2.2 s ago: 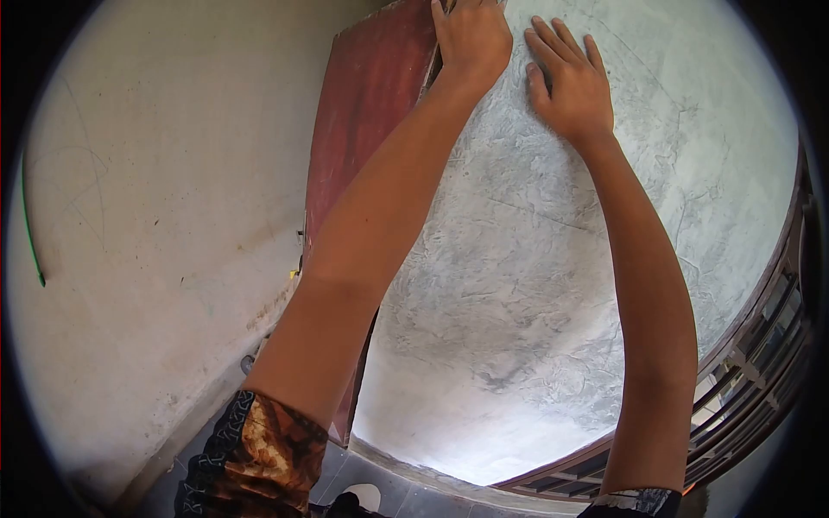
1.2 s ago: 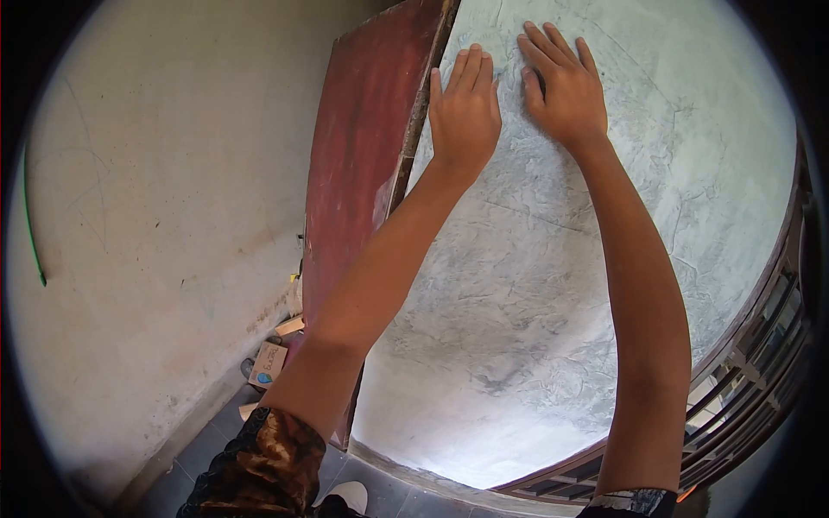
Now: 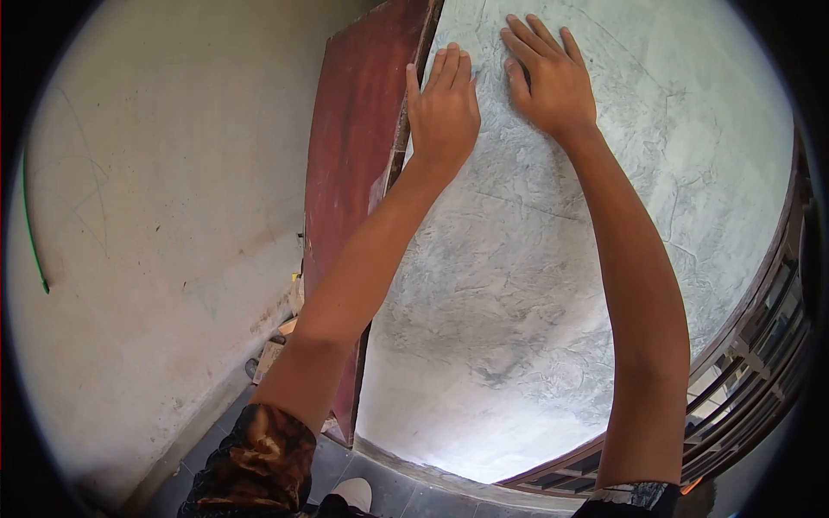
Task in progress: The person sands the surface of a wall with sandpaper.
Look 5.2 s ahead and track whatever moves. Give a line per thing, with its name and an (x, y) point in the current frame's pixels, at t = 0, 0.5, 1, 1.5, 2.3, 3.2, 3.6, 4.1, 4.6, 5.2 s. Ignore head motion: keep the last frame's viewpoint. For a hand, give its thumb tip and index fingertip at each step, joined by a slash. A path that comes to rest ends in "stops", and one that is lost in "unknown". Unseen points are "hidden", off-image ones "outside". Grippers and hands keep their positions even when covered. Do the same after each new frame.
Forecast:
small pale blue-green piece of sandpaper: (459, 62) (468, 14) (466, 11) (458, 78) (464, 79) (465, 31) (461, 26) (463, 25) (461, 65) (460, 42)
left hand: (472, 69)/(466, 46) (472, 25)/(464, 7) (472, 22)/(465, 6) (470, 78)/(466, 56) (478, 80)/(474, 58) (475, 51)/(468, 27) (471, 47)/(466, 23) (473, 48)/(468, 25) (469, 73)/(465, 48) (464, 63)/(466, 39)

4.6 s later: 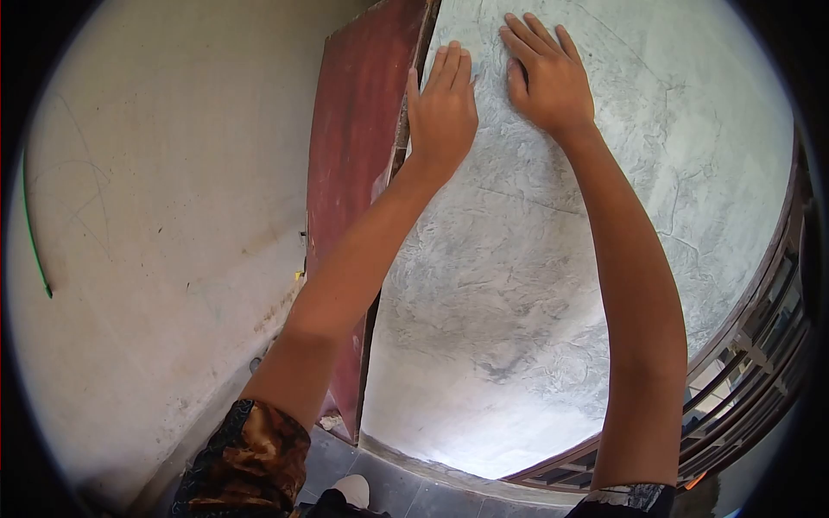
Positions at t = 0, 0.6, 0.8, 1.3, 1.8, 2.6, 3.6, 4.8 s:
small pale blue-green piece of sandpaper: (460, 61) (459, 38) (451, 52) (449, 86) (466, 10) (464, 27) (462, 61) (460, 75)
left hand: (468, 68)/(464, 44) (463, 59)/(464, 35) (456, 83)/(460, 57) (461, 91)/(461, 64) (474, 23)/(464, 3) (472, 44)/(470, 22) (473, 65)/(469, 43) (469, 76)/(467, 53)

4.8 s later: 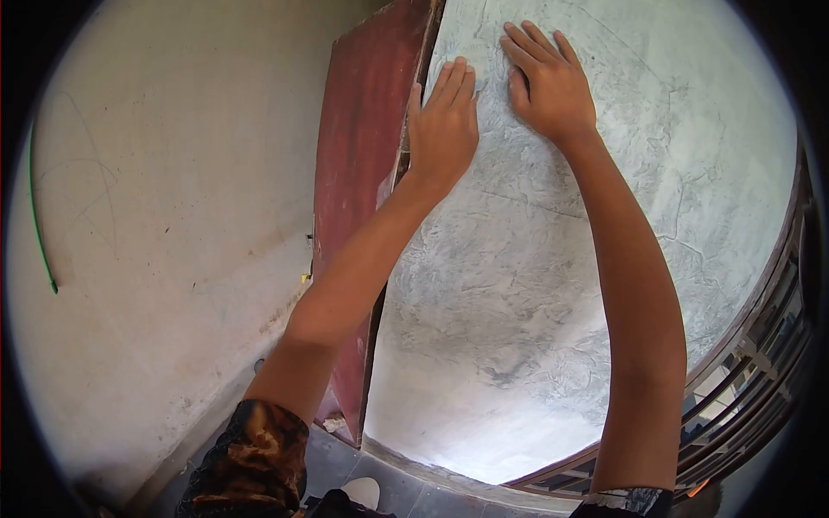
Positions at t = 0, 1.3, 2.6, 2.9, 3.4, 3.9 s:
small pale blue-green piece of sandpaper: (464, 79) (468, 48) (464, 14) (467, 38) (465, 8) (466, 38)
left hand: (473, 81)/(470, 57) (474, 62)/(475, 37) (473, 32)/(466, 14) (476, 53)/(471, 30) (473, 28)/(466, 7) (483, 63)/(477, 37)

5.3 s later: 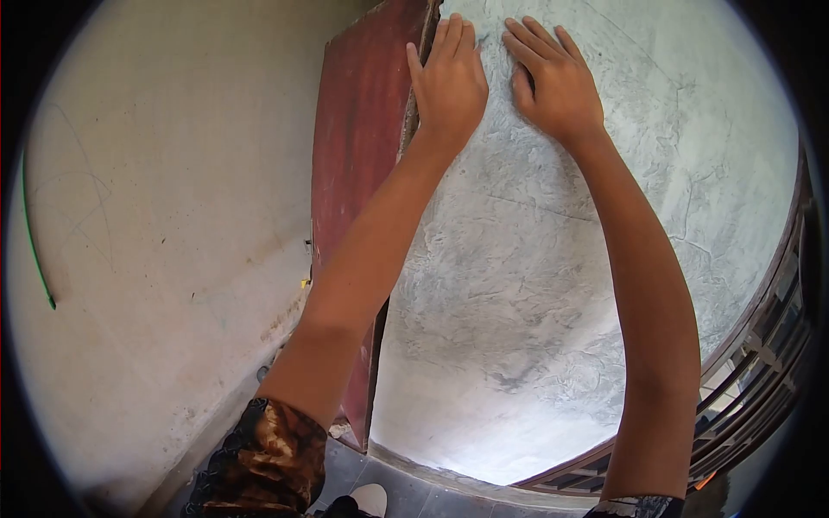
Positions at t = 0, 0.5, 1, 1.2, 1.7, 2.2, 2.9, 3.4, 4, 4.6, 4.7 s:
small pale blue-green piece of sandpaper: (464, 35) (467, 8) (457, 32) (461, 27) (460, 4) (460, 48) (464, 2) (462, 18) (457, 32) (457, 24) (450, 61)
left hand: (476, 49)/(470, 26) (481, 32)/(473, 7) (472, 54)/(466, 31) (471, 48)/(465, 24) (470, 30)/(467, 6) (472, 64)/(469, 40) (467, 19)/outside (468, 38)/(471, 16) (464, 46)/(467, 22) (464, 44)/(466, 21) (459, 67)/(462, 42)

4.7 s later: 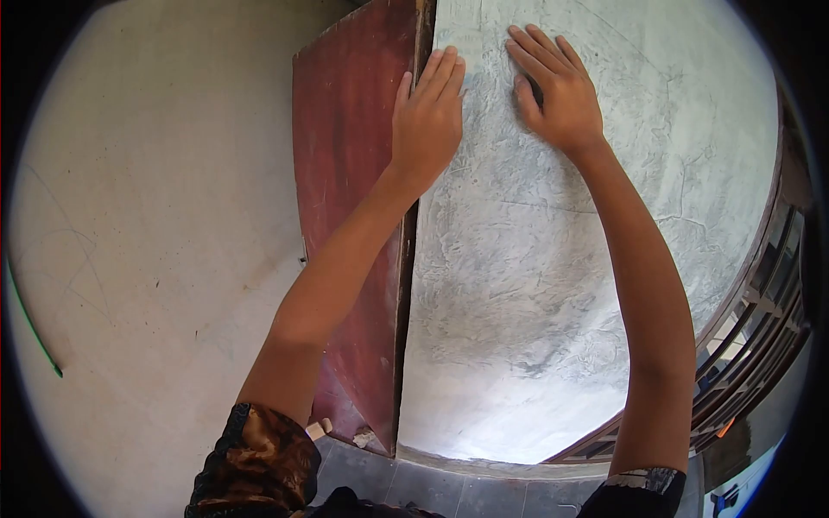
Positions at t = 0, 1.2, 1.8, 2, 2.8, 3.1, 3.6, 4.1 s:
small pale blue-green piece of sandpaper: (451, 70) (460, 69) (460, 5) (459, 59) (457, 64) (458, 55) (460, 36) (460, 81)
left hand: (460, 76)/(461, 50) (468, 80)/(472, 51) (466, 28)/(468, 0) (467, 73)/(469, 43) (466, 80)/(469, 52) (469, 26)/(467, 1) (471, 54)/(472, 26) (468, 86)/(472, 57)

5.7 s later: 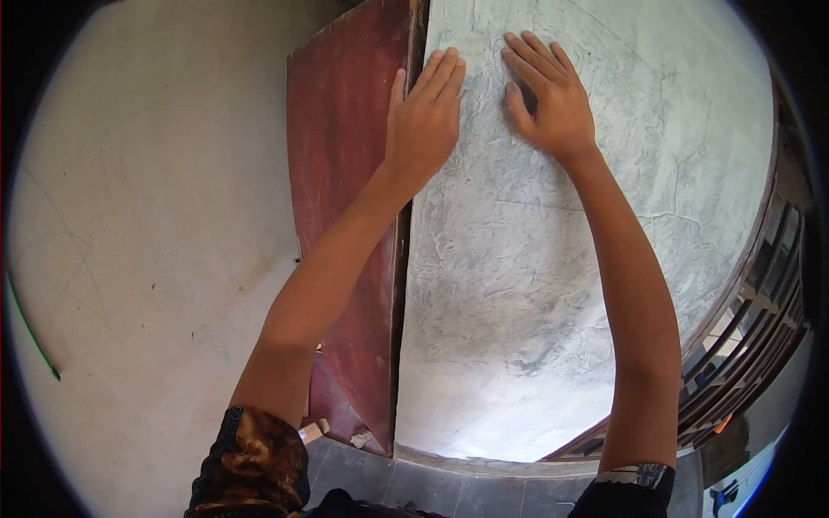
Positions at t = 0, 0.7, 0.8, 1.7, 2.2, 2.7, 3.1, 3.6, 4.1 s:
small pale blue-green piece of sandpaper: (451, 71) (460, 38) (454, 88) (464, 59) (469, 17) (468, 27) (450, 40) (454, 90) (458, 73)
left hand: (459, 75)/(465, 50) (472, 59)/(470, 33) (463, 92)/(466, 65) (471, 71)/(473, 44) (476, 37)/(477, 12) (480, 49)/(480, 21) (465, 57)/(463, 30) (464, 95)/(466, 66) (463, 83)/(466, 56)

